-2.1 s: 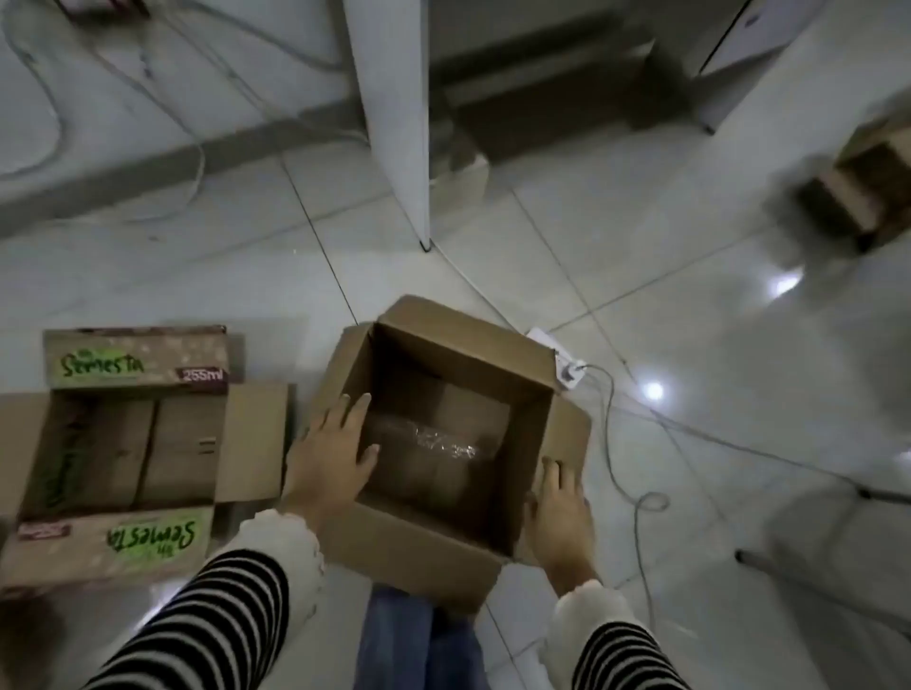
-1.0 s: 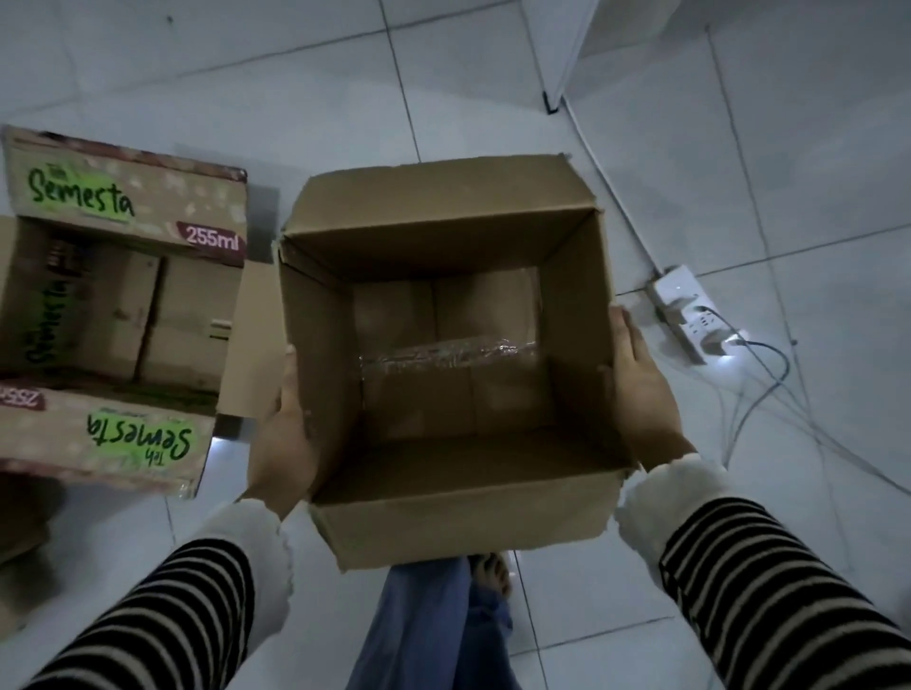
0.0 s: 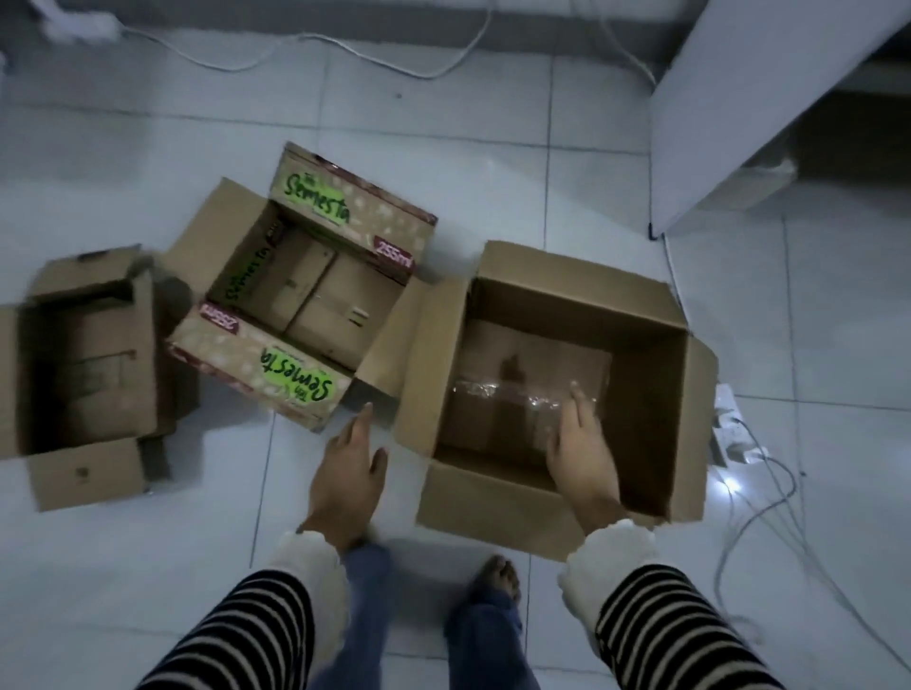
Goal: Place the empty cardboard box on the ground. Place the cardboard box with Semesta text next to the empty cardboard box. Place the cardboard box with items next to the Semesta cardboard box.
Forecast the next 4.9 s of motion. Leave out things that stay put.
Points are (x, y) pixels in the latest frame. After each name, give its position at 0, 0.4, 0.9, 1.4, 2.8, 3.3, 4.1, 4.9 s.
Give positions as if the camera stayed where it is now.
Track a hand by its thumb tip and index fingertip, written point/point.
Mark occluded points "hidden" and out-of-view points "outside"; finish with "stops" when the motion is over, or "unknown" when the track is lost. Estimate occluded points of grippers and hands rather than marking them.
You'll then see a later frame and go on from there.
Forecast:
Teh Semesta printed cardboard box: (306, 289) (306, 289) (302, 287) (323, 292) (313, 331) stops
small cardboard box with green trim: (85, 373) (85, 373) (85, 373) (85, 373) (85, 373) (85, 373) (65, 380) (41, 350)
left hand: (384, 446)/(366, 401) (194, 372)/(196, 335) (196, 306)/(197, 281) (209, 293)/(214, 254) outside outside outside outside
right hand: (553, 429)/(561, 390) (360, 385)/(382, 352) (340, 363)/(362, 341) (365, 348)/(390, 322) (122, 346)/(137, 316) (63, 375)/(80, 336) (114, 319)/(117, 304) (88, 360)/(105, 344)

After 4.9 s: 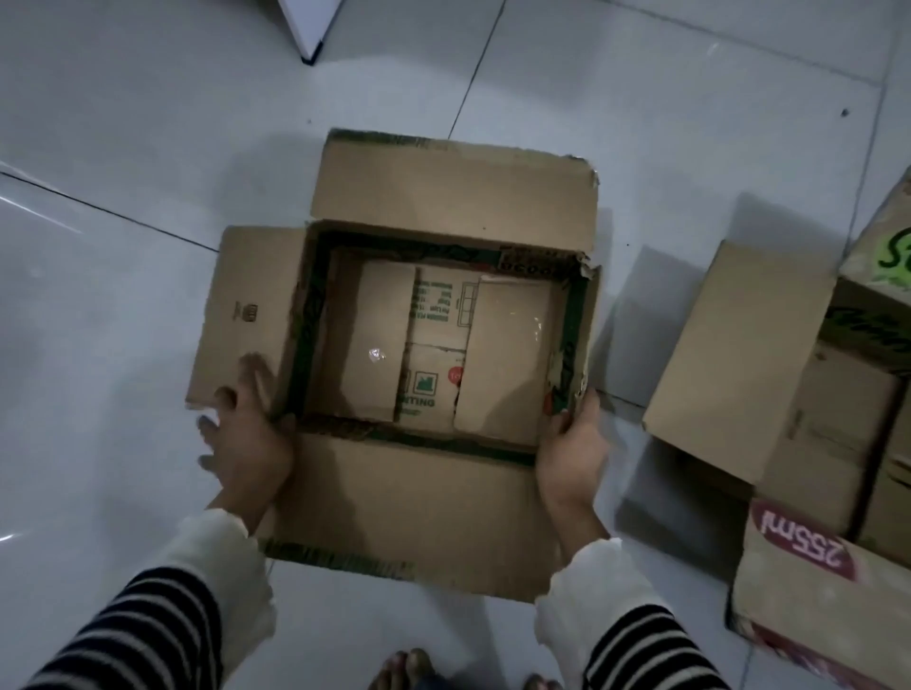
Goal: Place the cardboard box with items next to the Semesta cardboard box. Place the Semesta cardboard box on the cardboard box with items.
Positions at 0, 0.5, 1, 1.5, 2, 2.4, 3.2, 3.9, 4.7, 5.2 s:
Teh Semesta printed cardboard box: (826, 434) (826, 434) (826, 434) (826, 434) (822, 440) (790, 424) (846, 425) outside hidden outside
small cardboard box with green trim: (434, 353) (452, 279) (431, 281) stops
left hand: (285, 415)/(246, 356) (300, 298)/(301, 241) (592, 555)/(579, 438) outside (847, 442)/(872, 355) (766, 402)/(783, 320) (824, 424)/(859, 322) unknown
right hand: (562, 412)/(581, 385) (547, 363)/(595, 322) outside outside outside outside outside unknown

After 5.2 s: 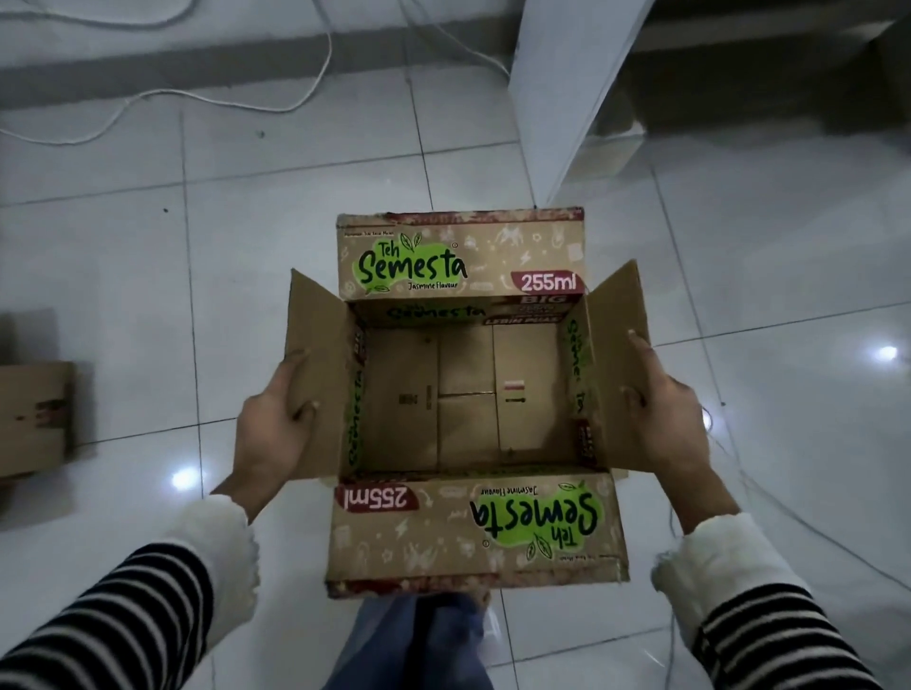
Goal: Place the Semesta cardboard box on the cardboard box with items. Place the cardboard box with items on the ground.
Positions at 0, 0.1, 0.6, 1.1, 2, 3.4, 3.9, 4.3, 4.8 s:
Teh Semesta printed cardboard box: (470, 398) (470, 396) (464, 396) (444, 392) (414, 390) (392, 384) stops
left hand: (310, 398)/(300, 348) (322, 403)/(312, 357) (345, 416)/(339, 371) (341, 416)/(339, 366) (309, 415)/(304, 371) unknown
right hand: (634, 387)/(639, 329) (621, 388)/(628, 329) (583, 407)/(596, 352) (552, 395)/(563, 344) (511, 387)/(514, 334) outside outside outside outside

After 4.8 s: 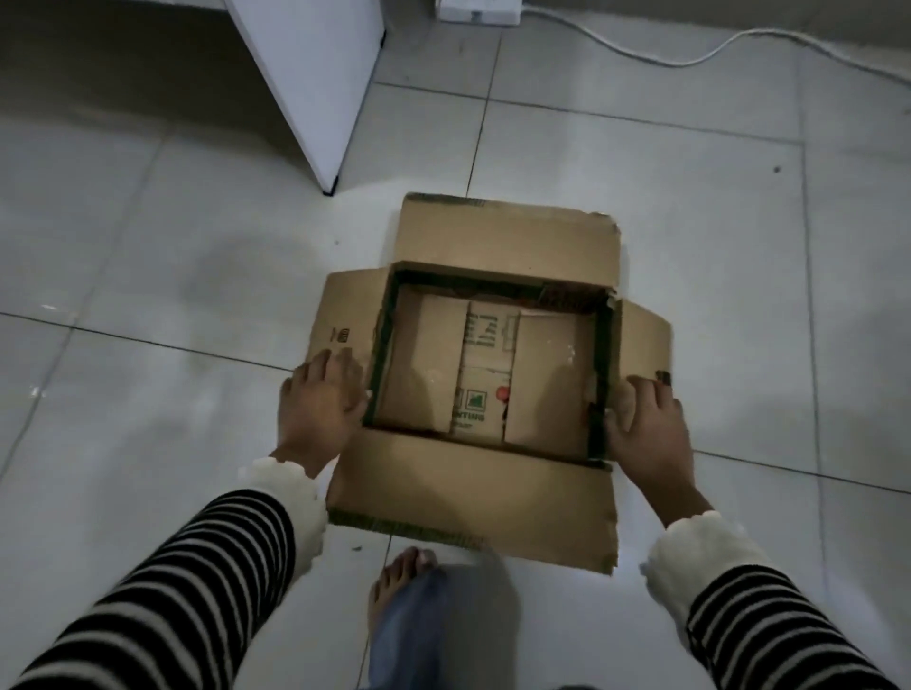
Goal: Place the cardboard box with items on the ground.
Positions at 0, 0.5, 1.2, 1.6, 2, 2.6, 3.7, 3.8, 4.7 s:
small cardboard box with green trim: (487, 373) (488, 364) (515, 347) (509, 344) (806, 478) hidden outside outside outside
left hand: (365, 395)/(342, 352) (376, 371)/(330, 331) (385, 355)/(377, 285) (363, 327)/(359, 238) unknown
right hand: (608, 412)/(630, 385) (612, 384)/(647, 361) (684, 374)/(747, 319) (754, 357)/(837, 277) unknown

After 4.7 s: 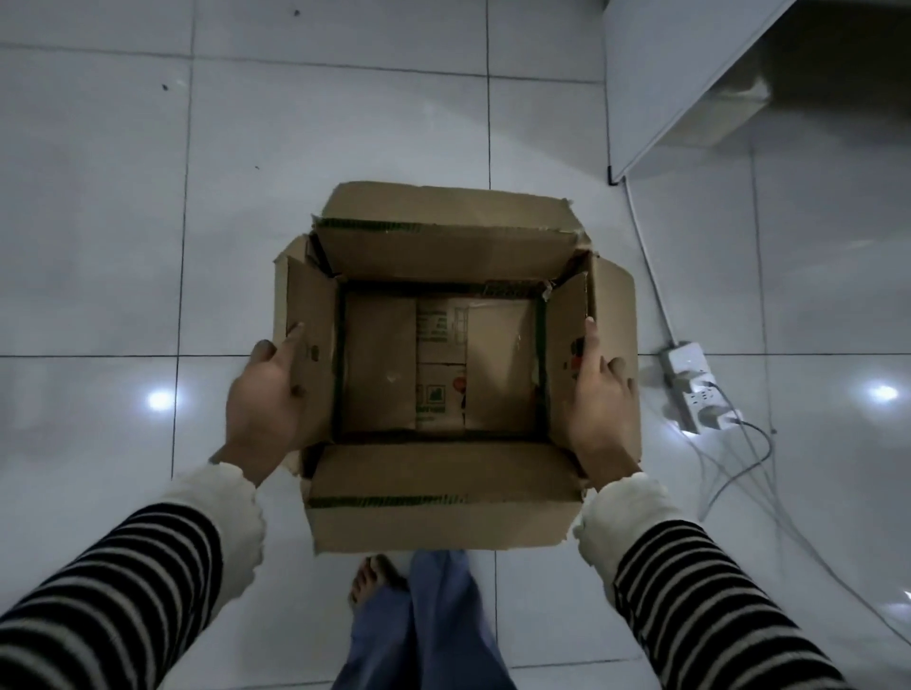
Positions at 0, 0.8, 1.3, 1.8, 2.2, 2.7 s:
large plain brown cardboard box: (455, 367) (455, 367) (450, 360) (443, 274) (439, 115) outside
Teh Semesta printed cardboard box: (449, 360) (449, 360) (448, 360) (442, 277) (437, 126) outside
small cardboard box with green trim: (441, 364) (445, 361) (446, 360) (442, 285) (435, 139) outside
left hand: (291, 393)/(296, 330) (326, 397)/(324, 342) (332, 451)/(290, 378) (303, 358)/(280, 272) (303, 199)/(295, 114) (306, 20)/outside
right hand: (570, 392)/(603, 320) (587, 394)/(588, 336) (577, 447)/(613, 398) (584, 356)/(597, 305) (565, 182)/(570, 142) outside

